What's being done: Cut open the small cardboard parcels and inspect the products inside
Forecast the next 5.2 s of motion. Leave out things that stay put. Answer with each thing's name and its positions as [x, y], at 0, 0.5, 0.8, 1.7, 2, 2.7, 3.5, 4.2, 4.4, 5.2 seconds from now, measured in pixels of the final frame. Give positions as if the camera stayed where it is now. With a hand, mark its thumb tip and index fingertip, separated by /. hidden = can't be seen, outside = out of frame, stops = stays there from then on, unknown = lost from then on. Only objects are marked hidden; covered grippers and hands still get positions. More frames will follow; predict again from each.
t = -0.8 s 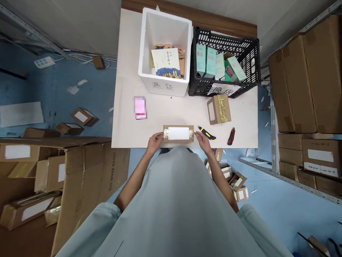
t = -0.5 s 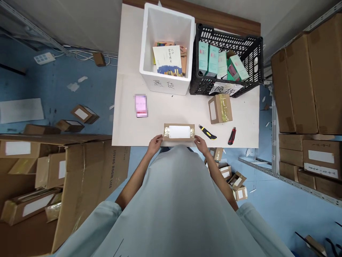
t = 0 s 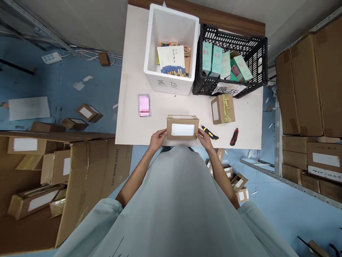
long taped cardboard parcel: [183, 128] [180, 124] [180, 122] [189, 133] [192, 132] [170, 132] [180, 133] [178, 129] stops
short taped cardboard parcel: [223, 109] [223, 109] [223, 109] [223, 109] [223, 109] [223, 109] [223, 109] [223, 109] [224, 109] [210, 102]
left hand: [167, 132]/[168, 130] [166, 134]/[166, 131] [166, 134]/[166, 131] [181, 135]/[182, 129] [191, 140]/[193, 131] [153, 132]/[151, 131] [167, 134]/[163, 134] [165, 130]/[163, 130] [170, 125]/[167, 120] [171, 132]/[164, 126]
right hand: [195, 133]/[194, 128] [194, 134]/[193, 132] [194, 133]/[194, 129] [204, 129]/[203, 131] [206, 131]/[206, 132] [172, 141]/[171, 135] [193, 134]/[192, 134] [192, 130]/[190, 129] [205, 120]/[213, 114] [204, 122]/[217, 115]

